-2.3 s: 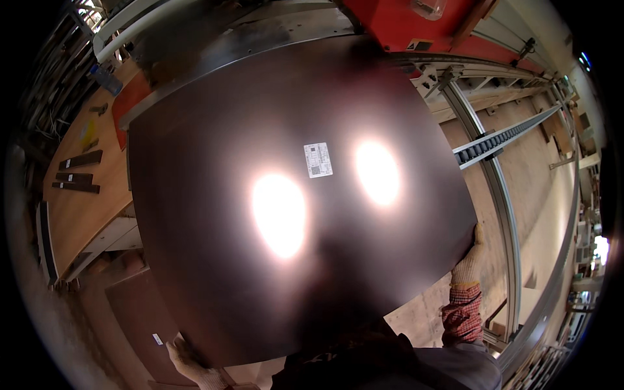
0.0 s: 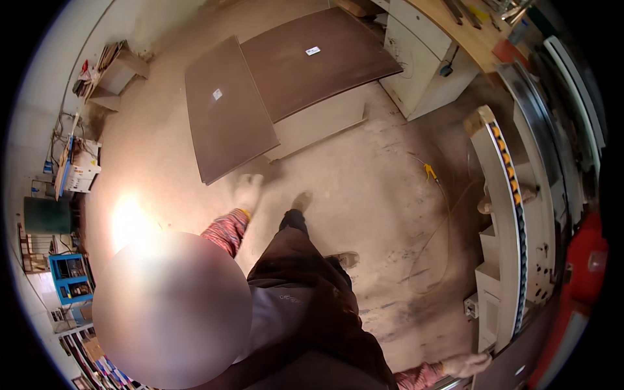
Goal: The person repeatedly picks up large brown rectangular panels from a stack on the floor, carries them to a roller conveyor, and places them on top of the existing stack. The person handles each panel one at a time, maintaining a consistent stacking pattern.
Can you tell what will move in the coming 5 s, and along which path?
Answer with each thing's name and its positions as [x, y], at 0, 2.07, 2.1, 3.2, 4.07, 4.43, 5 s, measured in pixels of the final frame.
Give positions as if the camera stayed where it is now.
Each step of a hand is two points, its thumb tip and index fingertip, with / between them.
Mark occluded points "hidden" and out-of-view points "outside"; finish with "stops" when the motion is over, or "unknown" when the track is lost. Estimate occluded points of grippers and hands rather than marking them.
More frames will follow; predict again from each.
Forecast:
long brown panel with white label: [223, 102] [315, 136] [317, 134] [531, 155] [537, 139] [520, 147] [524, 172]
left hand: [262, 180]/[255, 175] [233, 129]/[244, 132] [232, 128]/[243, 130] [439, 79]/[444, 89] [468, 91]/[463, 101] [409, 10]/[406, 6] [451, 29]/[445, 35]
right hand: [479, 347]/[485, 347] [398, 223]/[389, 230] [398, 225]/[388, 230] [541, 258]/[534, 258] [504, 181]/[530, 181] [502, 184]/[529, 182] [512, 222]/[537, 217]

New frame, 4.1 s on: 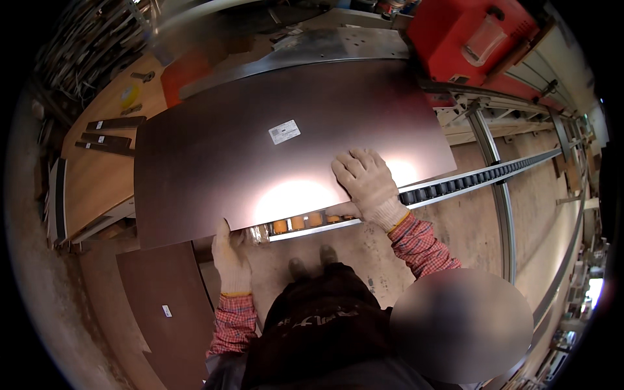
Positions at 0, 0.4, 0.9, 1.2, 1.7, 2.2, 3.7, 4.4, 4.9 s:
long brown panel with white label: [287, 144] [289, 142] [322, 137] [352, 127] [388, 118] [420, 122] hidden hidden hidden
long brown panel with white label: [175, 373] [175, 373] [175, 373] [175, 373] [175, 373] [175, 373] outside outside outside
left hand: [219, 222]/[228, 217] [128, 259]/[123, 251] [145, 224]/[151, 221] [185, 213]/[189, 212] [292, 181]/[286, 180] [396, 159]/[391, 152] outside outside [324, 389]/[322, 380]
right hand: [330, 210]/[338, 163] [333, 214]/[339, 165] [379, 206]/[384, 160] [414, 197]/[420, 154] [461, 183]/[465, 145] [494, 160]/[500, 142] [264, 351]/[267, 351] [307, 345]/[313, 344] [299, 363]/[293, 355]

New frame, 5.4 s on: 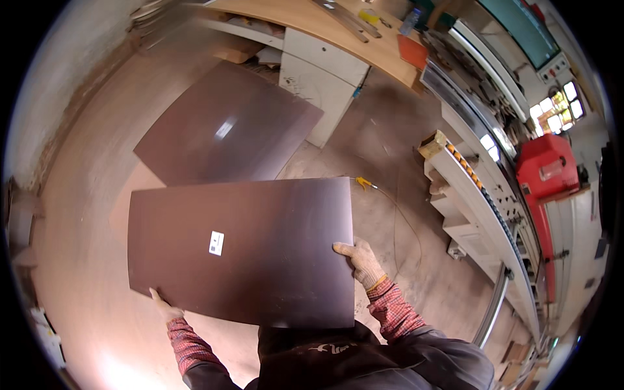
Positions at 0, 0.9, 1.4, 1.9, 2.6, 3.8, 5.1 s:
long brown panel with white label: [239, 247] [482, 119] [514, 125] [498, 124] [468, 132] [544, 142] [538, 224]
left hand: [150, 288]/[161, 280] [235, 165]/[248, 153] [369, 114]/[372, 114] [398, 114]/[393, 119] [338, 53]/[338, 62] [468, 158]/[466, 160] [405, 227]/[400, 214]
right hand: [335, 246]/[333, 241] [488, 183]/[483, 187] [495, 183]/[495, 188] [455, 183]/[470, 169] [471, 184]/[475, 173] [509, 236]/[514, 229] [520, 225]/[518, 223]

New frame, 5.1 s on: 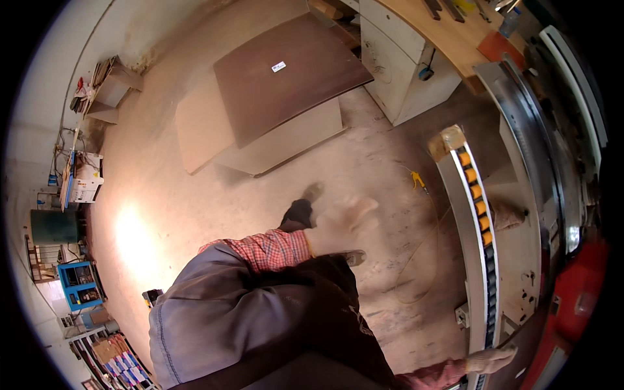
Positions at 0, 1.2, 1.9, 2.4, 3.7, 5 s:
squarish brown panel with white label: [283, 72] [289, 100] [297, 126] [341, 88] [500, 218] [516, 306]
left hand: [370, 224]/[372, 206] [234, 115]/[233, 110] [230, 101]/[232, 109] [250, 51]/[260, 57] [359, 117]/[359, 125] [409, 226]/[402, 232]
right hand: [513, 348]/[516, 343] [304, 180]/[300, 186] [340, 208]/[333, 220] [386, 227]/[382, 223] [404, 287]/[413, 290] [433, 360]/[435, 363]

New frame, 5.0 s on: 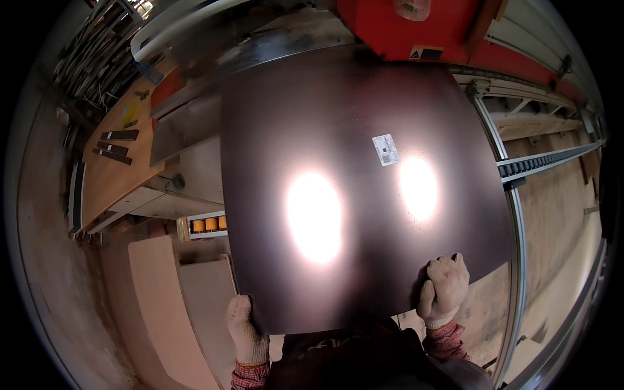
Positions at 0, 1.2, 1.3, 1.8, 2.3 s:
squarish brown panel with white label: [361, 180] [503, 221] [502, 195] [539, 176] [551, 230]
left hand: [244, 296]/[251, 301] [374, 284]/[381, 283] [367, 289]/[375, 290] [296, 312]/[308, 307] [209, 349]/[213, 346]
right hand: [428, 281]/[434, 278] [496, 246]/[493, 235] [507, 226]/[504, 216] [526, 185]/[534, 177] [242, 282]/[248, 273]

